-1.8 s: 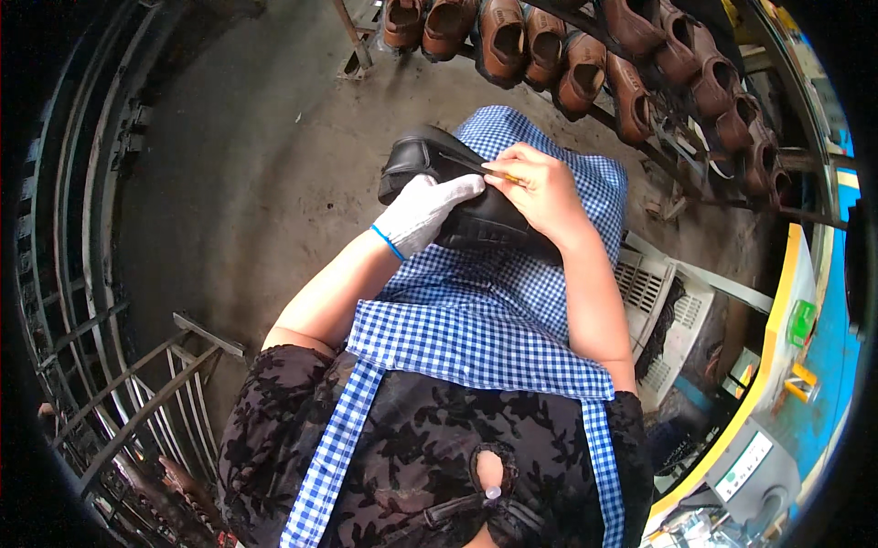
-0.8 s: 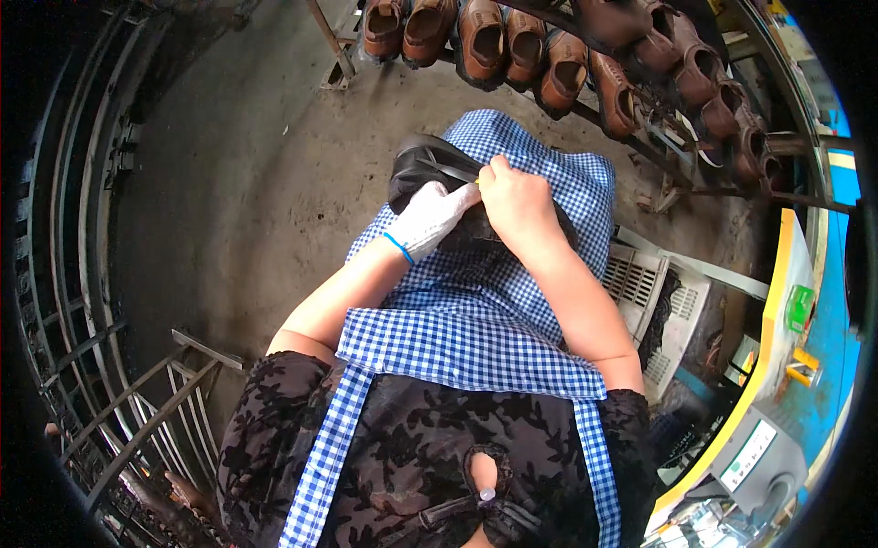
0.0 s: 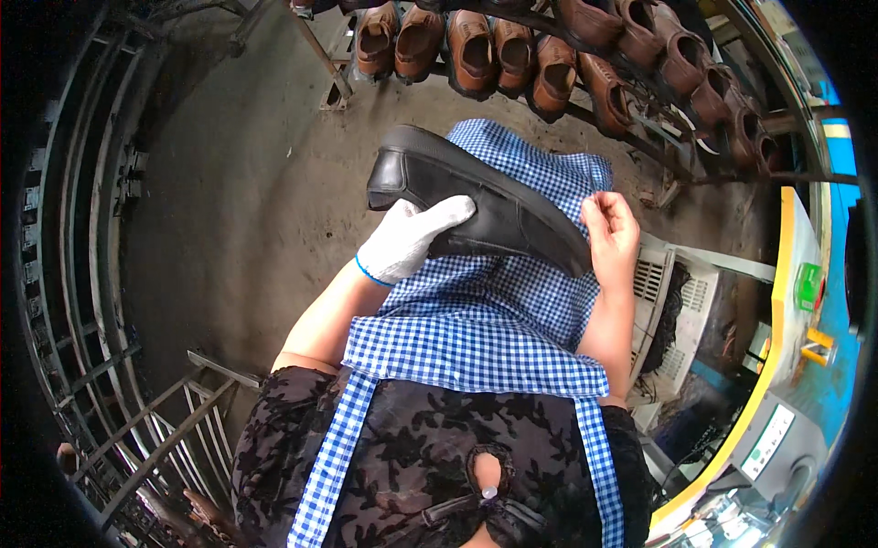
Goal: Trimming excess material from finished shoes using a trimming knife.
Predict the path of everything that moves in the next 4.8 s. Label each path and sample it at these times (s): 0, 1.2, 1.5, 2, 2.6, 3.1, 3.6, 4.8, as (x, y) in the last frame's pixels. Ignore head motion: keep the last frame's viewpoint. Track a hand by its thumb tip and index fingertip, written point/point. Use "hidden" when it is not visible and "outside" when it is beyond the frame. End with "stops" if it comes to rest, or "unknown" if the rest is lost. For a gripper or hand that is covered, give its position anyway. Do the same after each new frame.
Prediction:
trimming knife with yellow handle: hidden (519, 195) (520, 197) (522, 193) (541, 195) (488, 178) hidden (657, 229)
black leather shoe: (480, 203) (488, 203) (489, 200) (489, 201) (493, 201) (485, 202) (494, 204) (613, 199)
left hand: (467, 201)/(473, 189) (481, 187)/(481, 188) (486, 184)/(482, 182) (484, 181)/(478, 182) (486, 181)/(483, 184) (487, 184)/(485, 193) (488, 187)/(480, 197) (510, 186)/(524, 171)
right hand: (584, 203)/(585, 201) (529, 220)/(518, 200) (533, 217)/(523, 198) (533, 213)/(524, 194) (525, 194)/(527, 182) (502, 178)/(504, 178) (535, 153)/(539, 153) (610, 217)/(647, 188)

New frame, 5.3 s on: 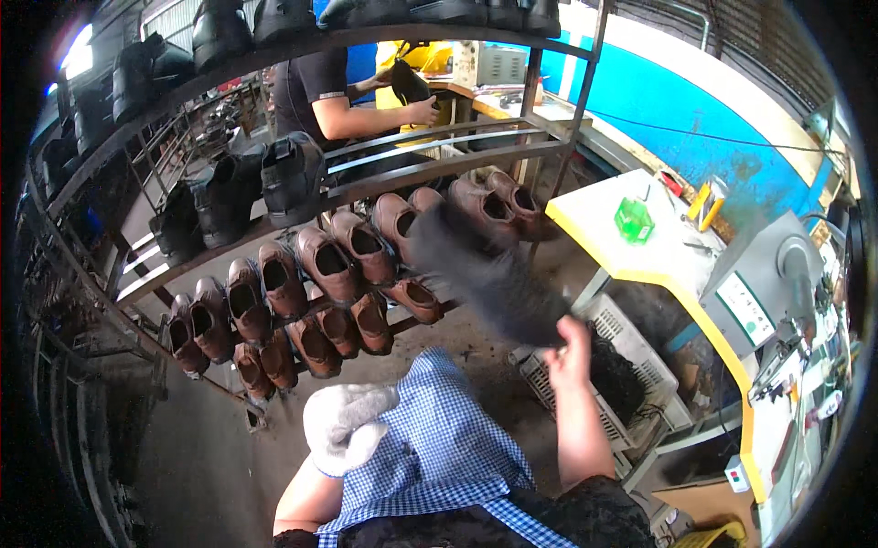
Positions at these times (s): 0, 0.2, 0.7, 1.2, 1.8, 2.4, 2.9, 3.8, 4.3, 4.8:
trimming knife with yellow handle: hidden hidden hidden outside hidden hidden (393, 424) (407, 423) (417, 442) (432, 422)
black leather shoe: (487, 274) (610, 107) (577, 26) (567, 27) (547, 30) stops
black leather shoe: (540, 16) (540, 16) (540, 16) (542, 11) (484, 194) (337, 417) (359, 455) (378, 453) (366, 441) (333, 408)
left hand: (393, 422)/(389, 397) (391, 411)/(392, 400) (372, 428)/(371, 425) (381, 415)/(380, 413) (348, 364)/(358, 336) (338, 394)/(318, 350) (384, 428)/(369, 380) (388, 434)/(383, 389) (360, 421)/(350, 381) (236, 389)/(260, 365)
right hand: (563, 318)/(559, 313) (642, 178)/(633, 179) (604, 25)/(597, 42) outside (498, 299)/(519, 292) (401, 401)/(386, 393) (397, 402)/(395, 394) (411, 409)/(404, 395) (421, 424)/(417, 413) (417, 450)/(398, 382)

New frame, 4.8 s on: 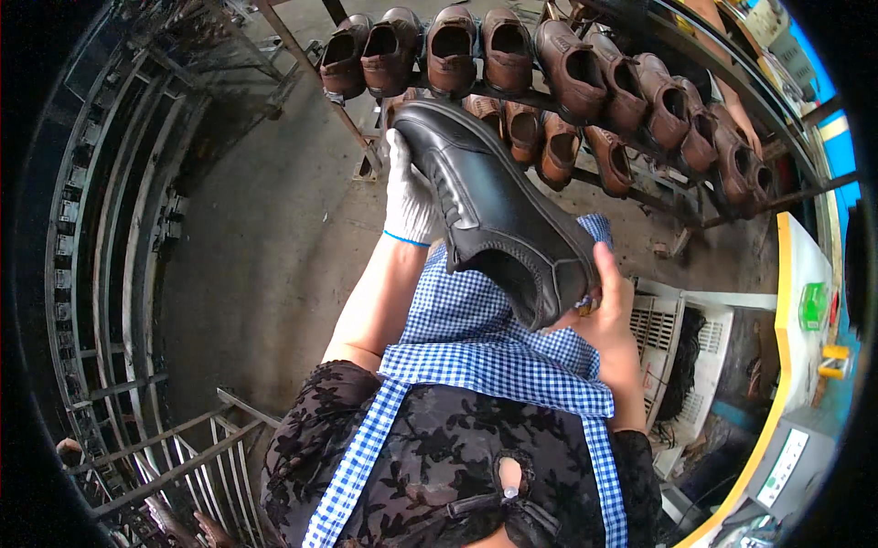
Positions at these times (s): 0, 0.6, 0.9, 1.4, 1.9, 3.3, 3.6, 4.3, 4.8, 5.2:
trimming knife with yellow handle: (587, 301) (594, 262) (597, 240) (539, 253) (562, 287) hidden hidden (788, 148) (591, 272) (583, 246)
black leather shoe: (494, 212) (540, 197) (518, 207) (479, 201) (494, 211) hidden hidden hidden hidden hidden
black leather shoe: hidden hidden hidden hidden hidden hidden hidden (557, 215) (535, 211) (529, 208)
left hand: (387, 131)/(430, 119) (472, 172)/(457, 143) (533, 212)/(543, 199) (542, 244)/(541, 220) (539, 278)/(546, 257) (509, 223)/(512, 207) (533, 248)/(540, 228) (558, 245)/(572, 212) (561, 255)/(559, 232) (555, 249)/(555, 228)
right hand: (542, 313)/(593, 239) (576, 245)/(608, 186) (555, 239)/(572, 183) (565, 235)/(566, 221) (553, 285)/(581, 208) unknown

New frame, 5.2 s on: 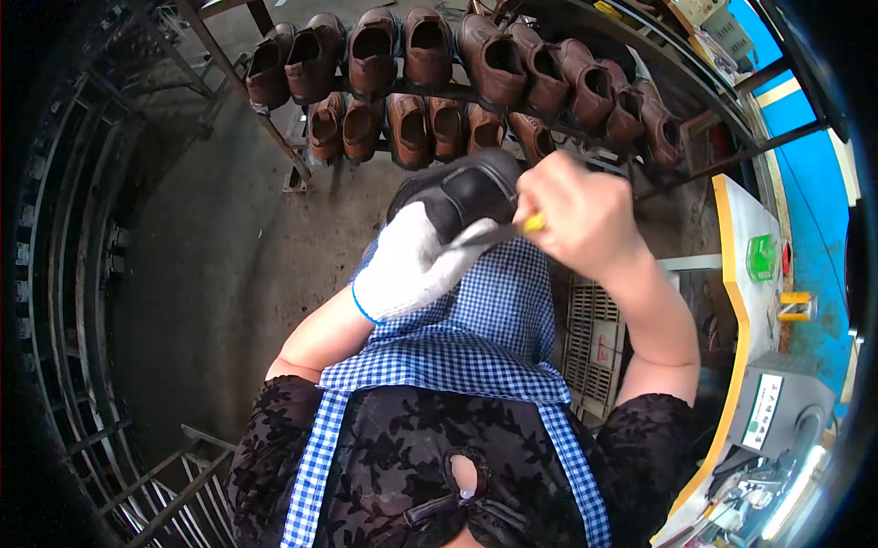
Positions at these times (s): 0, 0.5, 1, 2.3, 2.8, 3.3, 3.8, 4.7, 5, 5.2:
trimming knife with yellow handle: (513, 229) (515, 256) (499, 227) hidden (515, 284) (516, 290) hidden hidden hidden hidden
black leather shoe: (458, 199) (454, 195) (444, 196) (413, 217) (428, 283) (433, 292) (419, 190) hidden hidden hidden
left hand: (486, 234)/(484, 215) (482, 243)/(481, 202) (483, 233)/(486, 205) (419, 189)/(381, 127) (491, 277)/(486, 196) (486, 302)/(491, 229) (356, 111)/(361, 93) (411, 193)/(429, 198) (402, 197)/(414, 195) (404, 191)/(414, 190)
right hand: (534, 200)/(537, 188) (527, 224)/(516, 202) (508, 201)/(515, 190) (506, 235)/(494, 233) (527, 251)/(518, 238) (518, 273)/(528, 256) (495, 295)/(519, 232) unknown

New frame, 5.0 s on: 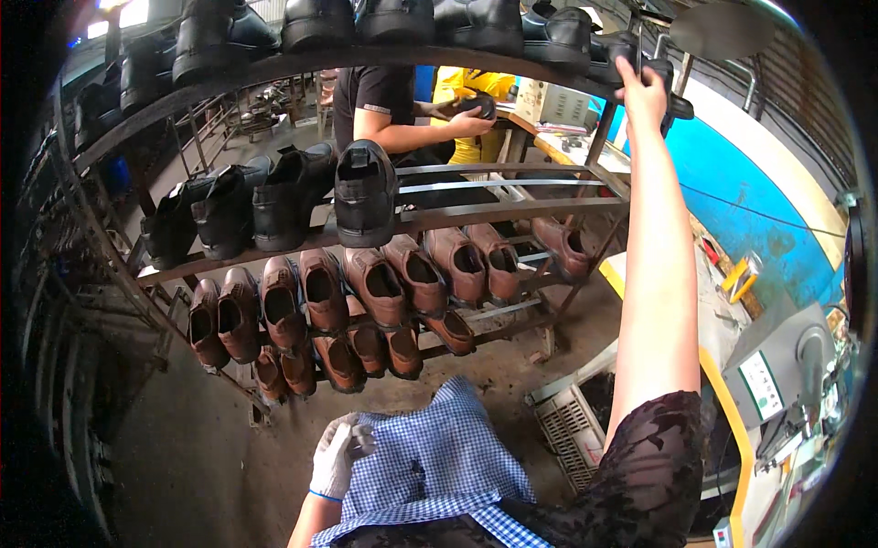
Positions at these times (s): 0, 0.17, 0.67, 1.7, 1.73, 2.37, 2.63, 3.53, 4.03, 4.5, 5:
trimming knife with yellow handle: hidden hidden hidden (436, 431) (435, 432) (481, 386) (417, 422) (379, 419) (373, 394) (406, 417) (480, 369)
black leather shoe: (617, 58) (617, 60) (613, 79) hidden hidden hidden hidden hidden hidden hidden hidden
black leather shoe: (558, 38) (558, 38) (580, 221) (389, 410) (387, 411) (392, 415) (350, 408) (329, 407) (340, 418) (355, 418) (374, 421)
left hand: (342, 424)/(352, 419) (342, 419)/(351, 414) (396, 415)/(393, 380) (414, 447)/(416, 428) (415, 448)/(414, 430) (373, 431)/(385, 407) (370, 431)/(359, 404) (367, 424)/(359, 412) (388, 433)/(371, 413) (392, 446)/(381, 422) (389, 447)/(388, 424)
right hand: (610, 55)/(626, 66) (591, 23)/(606, 17) (631, 249)/(647, 251) (454, 431)/(439, 423) (454, 426)/(437, 420) (444, 406)/(449, 393) (426, 436)/(415, 412) (400, 450)/(381, 428) (396, 427)/(380, 401) (416, 421)/(407, 400) (456, 386)/(444, 384)

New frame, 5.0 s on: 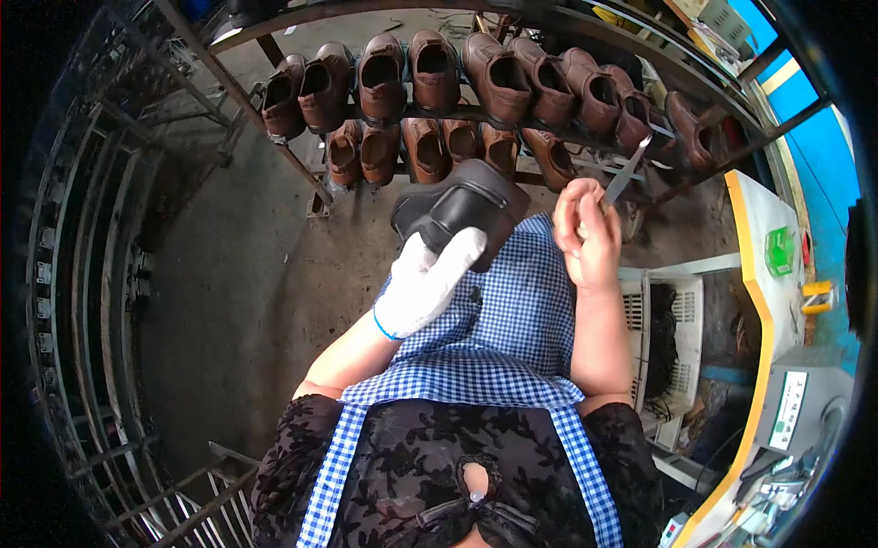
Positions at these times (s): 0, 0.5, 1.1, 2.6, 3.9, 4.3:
trimming knife with yellow handle: (613, 189) (555, 204) hidden (541, 263) (477, 202) (465, 200)
black leather shoe: (461, 212) (459, 192) (476, 232) (426, 201) (414, 186) (401, 190)
left hand: (478, 241)/(484, 216) (488, 335)/(497, 282) (442, 205)/(403, 148) (341, 149)/(355, 137) (432, 209)/(424, 194) (439, 212)/(430, 195)
right hand: (580, 196)/(565, 190) (537, 251)/(506, 228) (500, 276)/(490, 258) (507, 297)/(526, 216) (495, 243)/(481, 209) (479, 243)/(466, 205)

